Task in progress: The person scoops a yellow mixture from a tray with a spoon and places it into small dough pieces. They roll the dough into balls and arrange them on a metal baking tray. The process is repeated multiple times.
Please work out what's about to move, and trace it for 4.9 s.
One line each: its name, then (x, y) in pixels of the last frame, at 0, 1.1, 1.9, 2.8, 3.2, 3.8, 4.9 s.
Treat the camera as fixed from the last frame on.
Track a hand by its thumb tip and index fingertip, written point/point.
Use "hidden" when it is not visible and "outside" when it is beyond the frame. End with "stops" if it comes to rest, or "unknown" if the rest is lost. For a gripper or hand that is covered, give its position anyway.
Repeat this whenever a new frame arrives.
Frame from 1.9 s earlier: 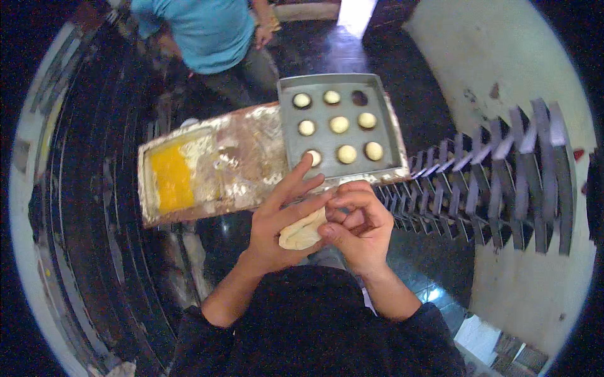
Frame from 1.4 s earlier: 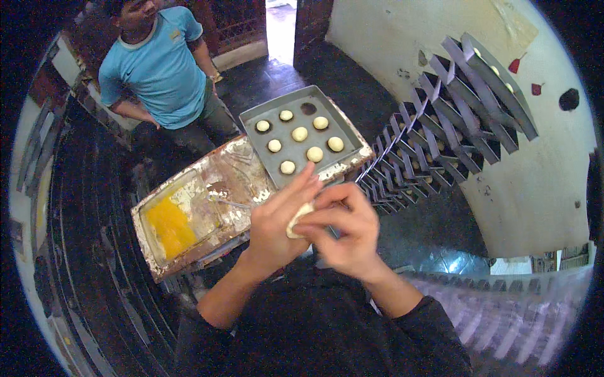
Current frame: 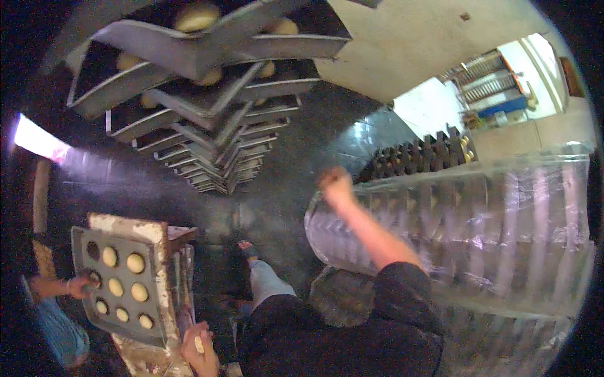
pale round dough piece: (199, 344) hidden (227, 326) outside outside (222, 349) hidden
left hand: (203, 332)/(203, 329) outside (225, 323)/(219, 321) outside outside outside/(157, 318) (154, 322)/(150, 317)
right hand: (321, 180)/(324, 176) outside (234, 328)/(227, 315) outside outside (205, 347)/(201, 355) (129, 286)/(116, 278)

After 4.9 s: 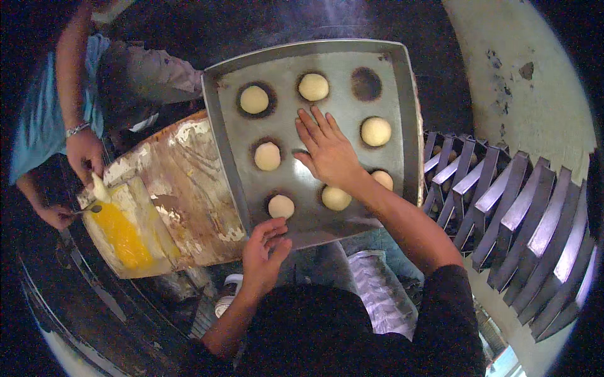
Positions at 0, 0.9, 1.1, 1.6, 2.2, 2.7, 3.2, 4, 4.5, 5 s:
pale round dough piece: (336, 197) (334, 219) (357, 284) (329, 348) (234, 337) (227, 345) (207, 339) (155, 318) (153, 309) (140, 311)
small metal spoon: (87, 209) (87, 209) (87, 209) (87, 209) (87, 209) (87, 209) (87, 209) (139, 264) (138, 278) (131, 320)
left hand: (290, 241)/(281, 221) (321, 236)/(317, 235) (361, 283)/(351, 285) (347, 358)/(333, 360) (242, 345)/(228, 339) (239, 354)/(220, 348) (215, 342)/(199, 333) (158, 321)/(141, 308) (154, 306)/(140, 300) (141, 316)/(124, 305)
right hand: (298, 152)/(301, 123) (340, 219)/(340, 210) (373, 284)/(365, 280) (381, 310)/(384, 306) (345, 260)/(351, 258) (301, 258)/(304, 255) (194, 278)/(197, 277) (164, 254)/(153, 250) (159, 270)/(154, 267) (152, 310)/(141, 310)

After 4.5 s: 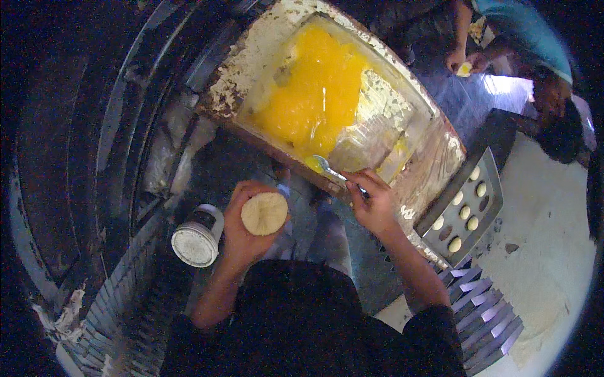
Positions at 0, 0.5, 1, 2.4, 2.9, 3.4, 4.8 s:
pale round dough piece: (264, 214) (317, 219) (336, 250) outside outside (435, 376) hidden
small metal spoon: (333, 172) (360, 235) (405, 191) stops
left hand: (284, 215)/(273, 190) (338, 231)/(337, 196) (354, 253)/(361, 228) outside outside outside (394, 265)/(392, 256)
right hand: (352, 185)/(347, 177) (373, 232)/(370, 225) (389, 198)/(395, 194) outside outside outside/(447, 368) (429, 234)/(441, 215)

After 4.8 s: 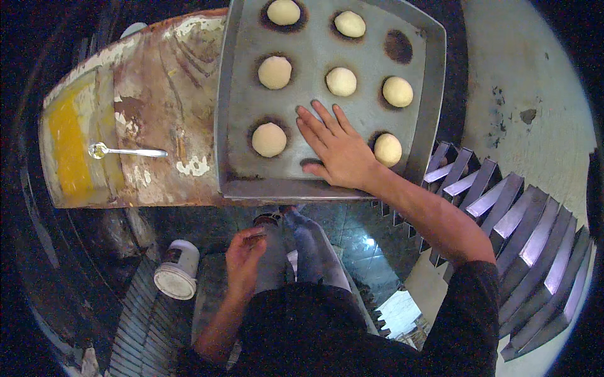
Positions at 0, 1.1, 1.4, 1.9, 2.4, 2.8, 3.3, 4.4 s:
pale round dough piece: (388, 149) (307, 287) (220, 283) (98, 254) (85, 248) (80, 245) (79, 236) (152, 333)
small metal spoon: (126, 152) (126, 152) (126, 152) (100, 181) (97, 186) (71, 187) (56, 237) (40, 251)
left hand: (266, 243)/(261, 230) (322, 324)/(301, 280) (231, 313)/(194, 285) (103, 257)/(84, 241) (87, 246)/(72, 232) (78, 242)/(65, 230) (67, 244)/(56, 225) (174, 345)/(125, 339)
right hand: (307, 166)/(303, 122) (327, 309)/(323, 304) (214, 252)/(224, 233) (118, 176)/(110, 172) (112, 184)/(107, 181) (87, 187)/(82, 184) (70, 228)/(62, 227) outside

